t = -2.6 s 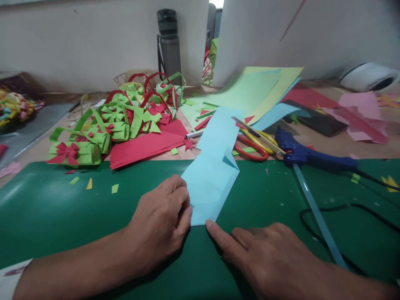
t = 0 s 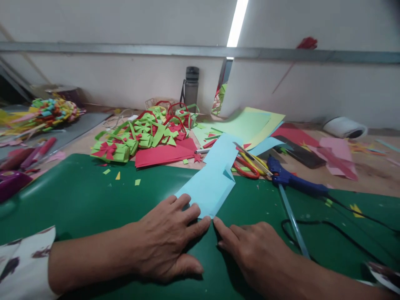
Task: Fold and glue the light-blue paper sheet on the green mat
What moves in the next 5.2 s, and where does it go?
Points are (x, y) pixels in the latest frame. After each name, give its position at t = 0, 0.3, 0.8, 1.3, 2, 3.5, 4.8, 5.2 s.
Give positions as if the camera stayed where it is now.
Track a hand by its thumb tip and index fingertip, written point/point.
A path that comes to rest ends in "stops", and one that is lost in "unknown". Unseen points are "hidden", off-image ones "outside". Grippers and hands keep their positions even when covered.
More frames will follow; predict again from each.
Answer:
left hand: (208, 282)/(211, 224) (207, 276)/(209, 227) (182, 255)/(189, 228) (197, 266)/(199, 226) (211, 282)/(210, 225) (212, 272)/(213, 226) (205, 264)/(208, 222) (206, 259)/(202, 219)
right hand: (228, 241)/(212, 224) (236, 244)/(210, 221) (235, 240)/(210, 220) (237, 243)/(209, 220) (237, 245)/(213, 222) (238, 244)/(215, 222) (222, 236)/(210, 217) (222, 238)/(209, 219)

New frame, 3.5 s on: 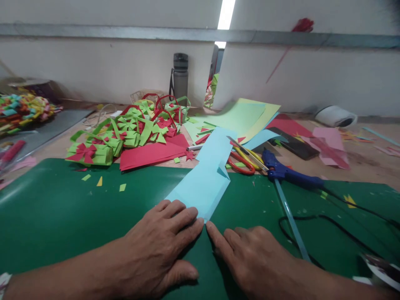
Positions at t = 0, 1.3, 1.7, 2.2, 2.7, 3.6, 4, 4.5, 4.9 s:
left hand: (206, 289)/(207, 231) (199, 275)/(202, 227) (201, 270)/(195, 225) (185, 237)/(179, 212) (195, 262)/(184, 217) outside/(202, 233) (203, 285)/(190, 230) (198, 279)/(199, 230) (202, 297)/(202, 225)
right hand: (234, 250)/(210, 227) (218, 242)/(204, 222) (217, 247)/(203, 224) (219, 243)/(204, 224) (221, 246)/(203, 224) (217, 244)/(203, 228) (218, 246)/(203, 225) stops

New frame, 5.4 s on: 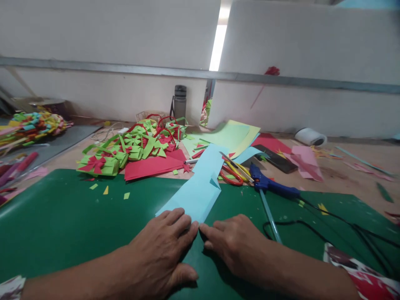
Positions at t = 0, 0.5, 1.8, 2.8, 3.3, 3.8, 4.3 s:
light-blue creased paper sheet: (191, 200) (191, 206) (185, 205) stops
left hand: (205, 282)/(200, 233) (177, 243)/(173, 241) (151, 264)/(170, 223) (154, 248)/(166, 231) (148, 245)/(168, 230) (148, 250)/(167, 235) (153, 261)/(170, 225)
right hand: (208, 238)/(203, 231) (223, 191)/(210, 189) (217, 207)/(220, 218) (214, 213)/(217, 214) (213, 207)/(215, 211) (212, 212)/(215, 210) (210, 221)/(215, 210)

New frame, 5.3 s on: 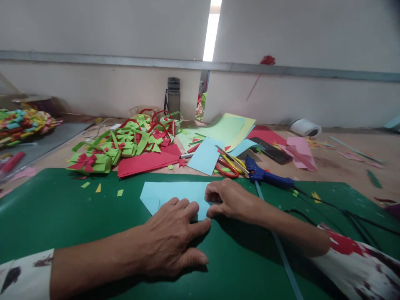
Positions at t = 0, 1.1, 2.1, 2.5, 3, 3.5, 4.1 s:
light-blue creased paper sheet: (177, 197) (178, 197) (187, 199) (188, 194) (189, 193) (185, 196) (188, 198)
left hand: (213, 269)/(209, 230) (213, 271)/(208, 232) (166, 200)/(167, 202) (163, 208)/(163, 209) (170, 208)/(162, 204) (162, 176)/(159, 178) (161, 210)/(161, 209)
right hand: (209, 213)/(211, 204) (210, 210)/(213, 196) (204, 210)/(192, 208) (187, 227)/(169, 220) (187, 231)/(169, 221) (198, 214)/(180, 211) (217, 198)/(219, 204)

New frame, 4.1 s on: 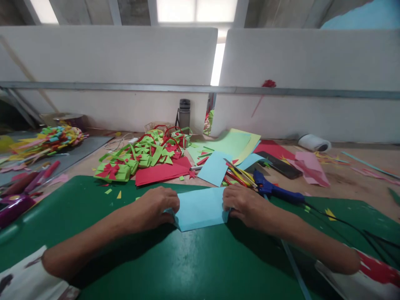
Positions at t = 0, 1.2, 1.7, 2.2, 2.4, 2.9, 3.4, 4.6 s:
light-blue creased paper sheet: (200, 208) (200, 209) (200, 210) (201, 209) (201, 207) (203, 208) (206, 209) (187, 219)
left hand: (175, 218)/(176, 216) (174, 233)/(192, 232) (157, 228)/(171, 231) (179, 220)/(187, 216) (201, 234)/(210, 215) (202, 234)/(210, 228) (202, 235)/(208, 231) (191, 208)/(186, 210)
right hand: (228, 210)/(230, 216) (241, 231)/(222, 223) (258, 230)/(240, 223) (249, 198)/(239, 202) (230, 189)/(224, 189) (219, 197)/(208, 183) (218, 196)/(212, 183) (228, 210)/(220, 220)

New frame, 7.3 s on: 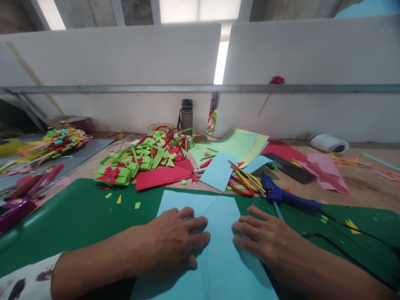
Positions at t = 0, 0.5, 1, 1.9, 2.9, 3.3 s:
light-blue creased paper sheet: (201, 245) (199, 248) (205, 224) (204, 228) (201, 229) (200, 232)
left hand: (197, 266)/(207, 244) (167, 192)/(173, 189) (195, 285)/(207, 224) (170, 284)/(185, 274) (159, 270)/(177, 262) (156, 281)/(181, 273)
right hand: (247, 248)/(235, 247) (245, 241)/(237, 245) (245, 251)/(240, 264) (237, 251)/(218, 232) (239, 242)/(228, 242) (235, 241)/(226, 236)

